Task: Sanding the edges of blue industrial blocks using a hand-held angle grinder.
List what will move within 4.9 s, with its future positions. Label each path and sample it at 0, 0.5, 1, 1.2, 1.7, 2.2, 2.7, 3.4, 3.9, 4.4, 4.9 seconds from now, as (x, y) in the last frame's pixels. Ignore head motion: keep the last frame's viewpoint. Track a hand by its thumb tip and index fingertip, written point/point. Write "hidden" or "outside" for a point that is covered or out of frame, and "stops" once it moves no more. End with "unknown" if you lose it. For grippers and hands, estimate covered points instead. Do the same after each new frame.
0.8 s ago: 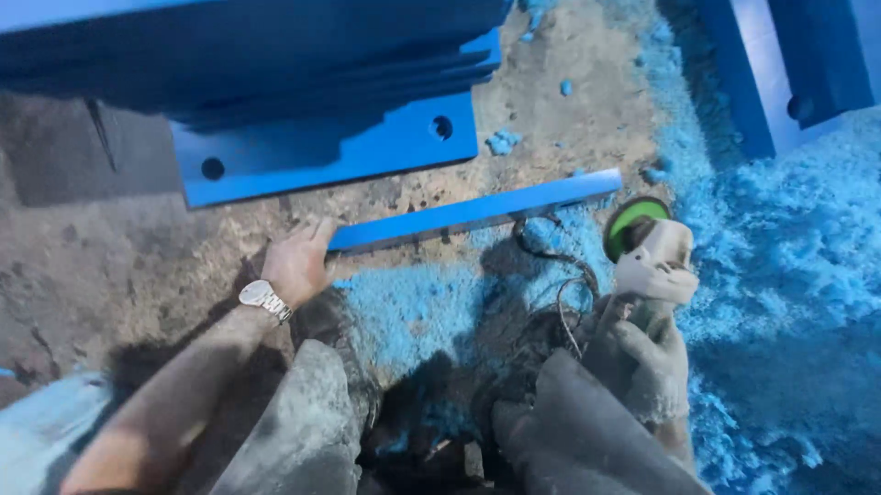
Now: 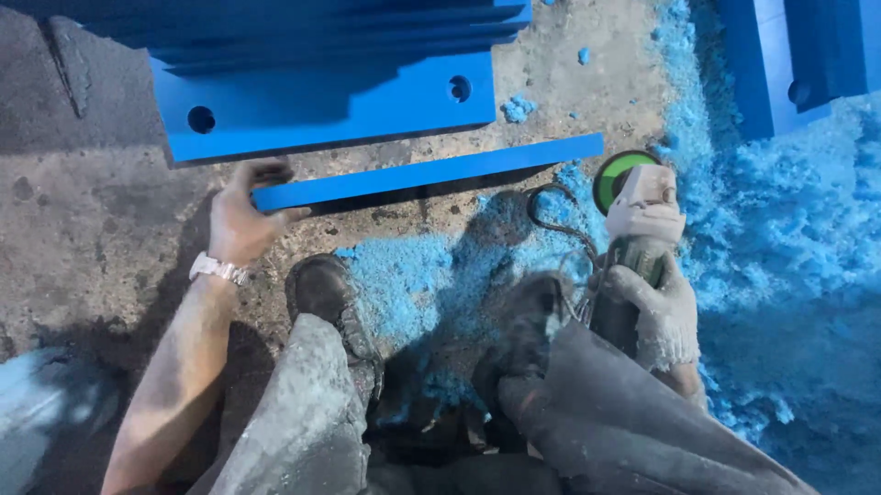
long blue block: (428, 175) (417, 185) (417, 185) (417, 185) (428, 158) (445, 199) (455, 196) (447, 198) (481, 186) (463, 188) (252, 223)
angle grinder with green disc: (637, 241) (678, 260) (641, 238) (612, 234) (523, 231) (629, 243) (537, 237) (534, 241) (364, 265) (659, 230) (701, 237)
black power cord: (569, 247) (568, 269) (570, 269) (574, 276) stops
left hand: (301, 209)/(276, 162) (515, 237)/(536, 203) (506, 311)/(506, 298) (397, 222)/(382, 191) (314, 218)/(280, 193) (327, 241)/(301, 216) (322, 227)/(310, 202) (306, 236)/(305, 216) (332, 224)/(324, 205) (313, 230)/(320, 208) (135, 270)/(39, 207)
right hand: (591, 270)/(615, 266) (646, 280)/(663, 270) (602, 271)/(627, 265) (571, 262)/(605, 263) (492, 271)/(524, 238) (618, 282)/(624, 254) (497, 277)/(526, 245) (489, 292)/(523, 255) (348, 322)/(378, 259) (653, 251)/(656, 230) (683, 286)/(688, 245)

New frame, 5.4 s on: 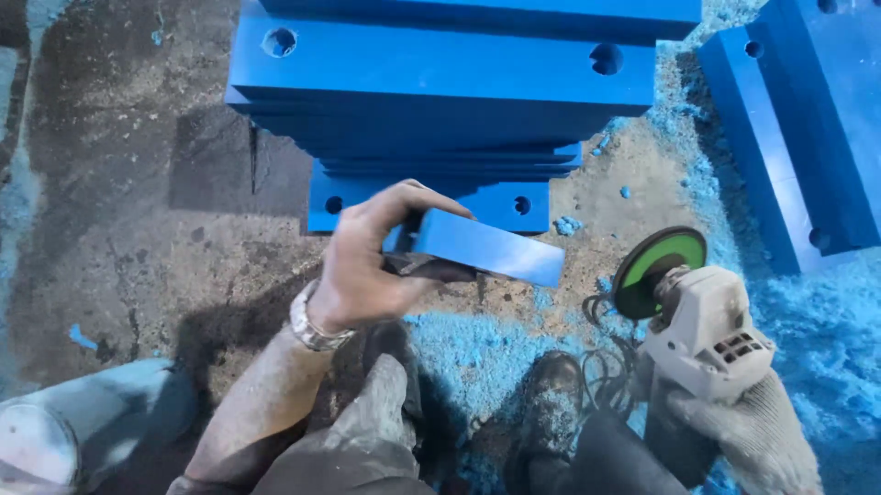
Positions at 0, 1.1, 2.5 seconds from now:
long blue block: (475, 250) (553, 282) (480, 283)
angle grinder with green disc: (695, 344) (811, 389) (593, 326)
left hand: (461, 273)/(456, 210) (531, 296)/(546, 260) (449, 294)/(458, 268)
right hand: (678, 413)/(700, 313) (771, 385)/(767, 393) (573, 332)/(583, 327)

